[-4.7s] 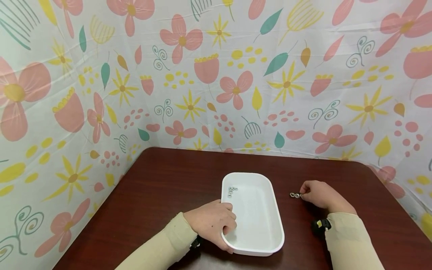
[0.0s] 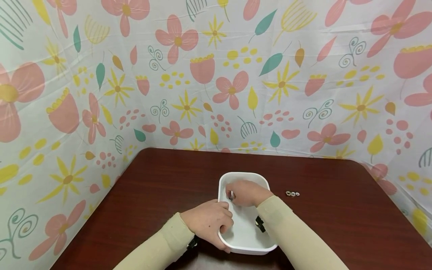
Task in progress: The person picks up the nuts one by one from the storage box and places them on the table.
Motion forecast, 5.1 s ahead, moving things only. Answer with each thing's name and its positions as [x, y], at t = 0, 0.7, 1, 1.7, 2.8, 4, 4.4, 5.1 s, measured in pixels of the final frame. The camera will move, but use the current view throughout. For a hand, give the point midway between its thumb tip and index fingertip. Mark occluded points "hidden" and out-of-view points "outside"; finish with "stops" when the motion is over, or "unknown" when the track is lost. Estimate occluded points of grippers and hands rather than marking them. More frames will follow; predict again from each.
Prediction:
small silver hex nut: [231, 197] [232, 197] [232, 198] [231, 194] [243, 188] [273, 186] [287, 186] [299, 190]
right hand: [239, 199] [241, 201] [241, 200] [241, 194] [253, 189] [282, 187] [295, 187] [306, 190]

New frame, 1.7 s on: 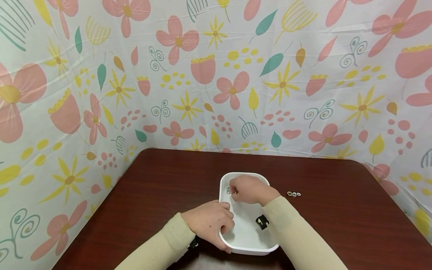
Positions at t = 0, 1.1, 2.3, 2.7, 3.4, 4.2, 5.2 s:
small silver hex nut: [232, 194] [244, 189] [274, 187] [288, 187] [300, 191] [302, 194] hidden
right hand: [242, 195] [254, 189] [283, 188] [296, 187] [308, 191] [310, 194] [293, 187]

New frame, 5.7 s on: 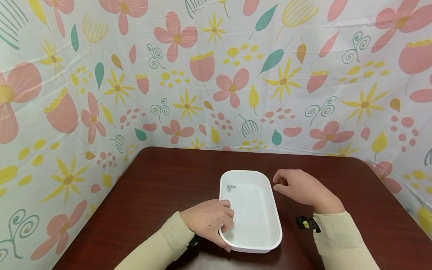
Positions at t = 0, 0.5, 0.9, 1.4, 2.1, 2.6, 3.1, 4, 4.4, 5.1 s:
right hand: [282, 186] [268, 189] [256, 189] [246, 188] [239, 188] [238, 191] [239, 193] [243, 196] stops

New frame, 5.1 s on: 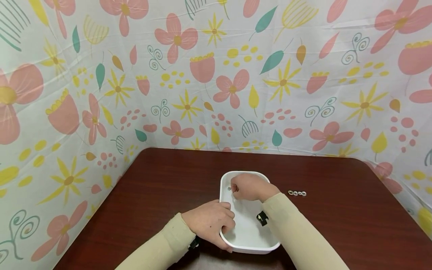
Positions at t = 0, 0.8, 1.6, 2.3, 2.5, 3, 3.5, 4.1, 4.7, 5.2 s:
small silver hex nut: [234, 193] [237, 187] [271, 186] [288, 191] [290, 194] [291, 198] stops
right hand: [243, 193] [247, 187] [279, 186] [296, 190] [298, 192] [299, 197] [299, 198] [295, 190] [284, 190] [272, 192]

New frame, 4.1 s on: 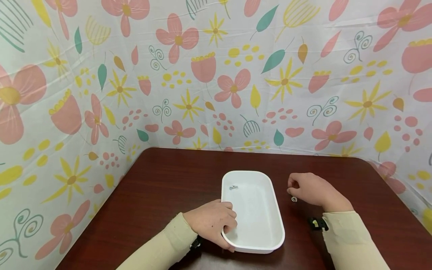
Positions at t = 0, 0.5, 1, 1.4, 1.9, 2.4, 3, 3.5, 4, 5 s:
right hand: [297, 190] [286, 190] [273, 192] [259, 190] [250, 188] [244, 187] [244, 189] [246, 192] stops

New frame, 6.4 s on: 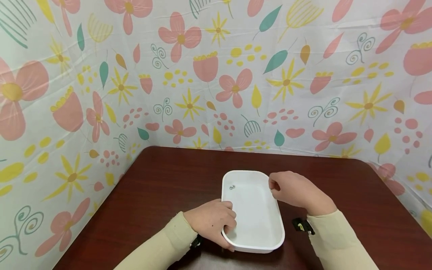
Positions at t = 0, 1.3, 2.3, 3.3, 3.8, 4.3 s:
small silver hex nut: [271, 189] [298, 199] stops
right hand: [280, 190] [306, 197] [305, 195] [272, 189] [251, 187] [242, 188]

